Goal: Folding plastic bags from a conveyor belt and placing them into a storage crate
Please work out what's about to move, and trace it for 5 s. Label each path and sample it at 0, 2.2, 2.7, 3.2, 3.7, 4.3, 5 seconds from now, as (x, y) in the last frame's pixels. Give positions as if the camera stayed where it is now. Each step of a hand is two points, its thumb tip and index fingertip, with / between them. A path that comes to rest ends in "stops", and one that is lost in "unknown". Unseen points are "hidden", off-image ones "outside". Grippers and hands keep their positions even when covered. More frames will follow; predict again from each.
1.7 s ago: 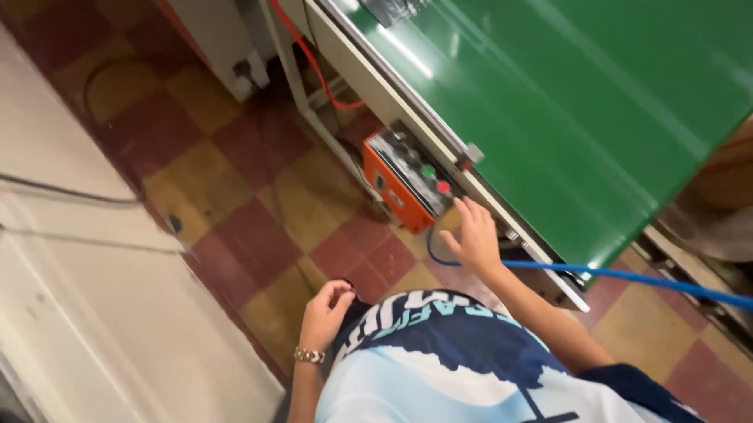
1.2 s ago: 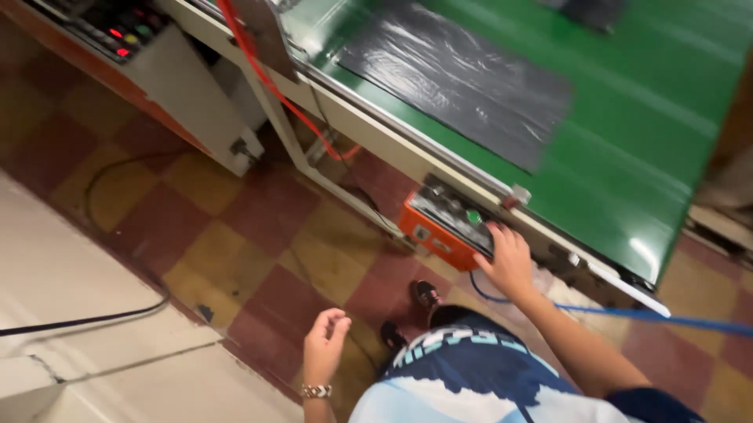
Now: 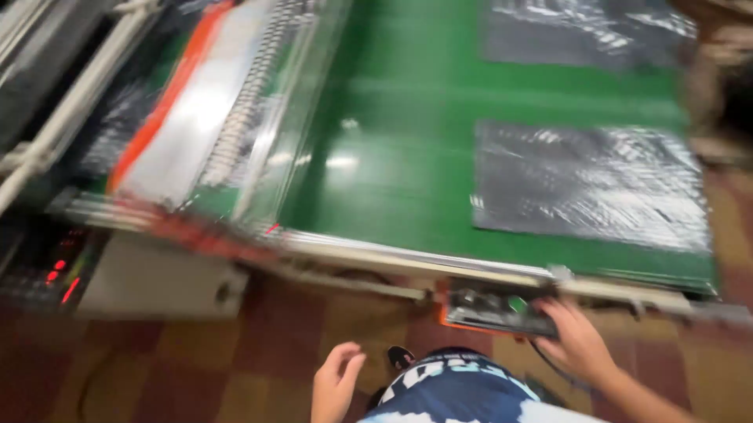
right hand: (537, 341)/(539, 307) outside outside outside outside outside outside

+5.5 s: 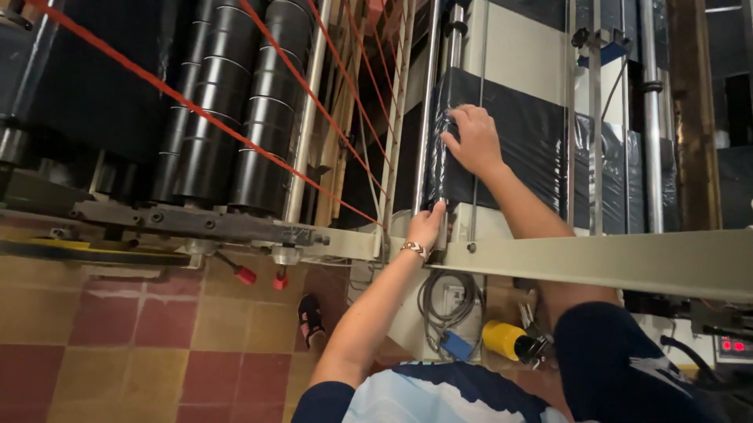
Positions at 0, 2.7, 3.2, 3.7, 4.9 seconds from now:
left hand: (443, 202)/(439, 220) outside unknown

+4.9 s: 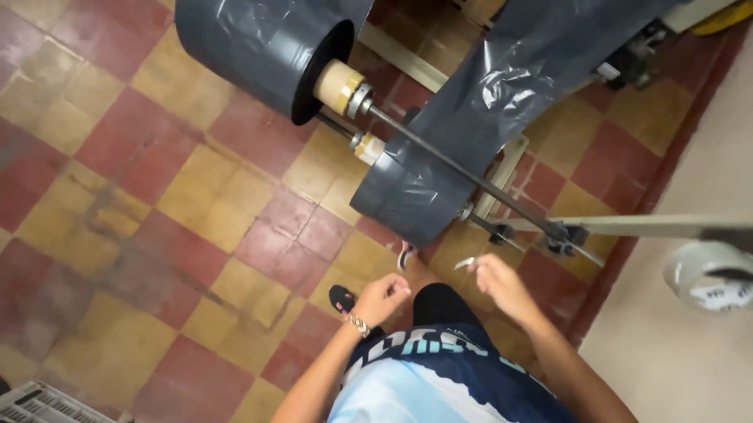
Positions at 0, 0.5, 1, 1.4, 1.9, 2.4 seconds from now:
small metal hex key: (465, 263) (460, 116) (405, 87) (381, 108) hidden hidden
narrow roll of black plastic film: (412, 188) (418, 187) (412, 178) (415, 181) (417, 157) (417, 157)
left hand: (407, 289)/(407, 284) (401, 164)/(375, 154) (401, 179)/(379, 168) (360, 207)/(350, 200) (355, 150)/(350, 146) (361, 129)/(363, 127)
right hand: (484, 265)/(472, 263) (461, 119)/(457, 123) (413, 88)/(407, 86) (382, 102)/(384, 108) (374, 124)/(376, 129) (362, 124)/(367, 127)

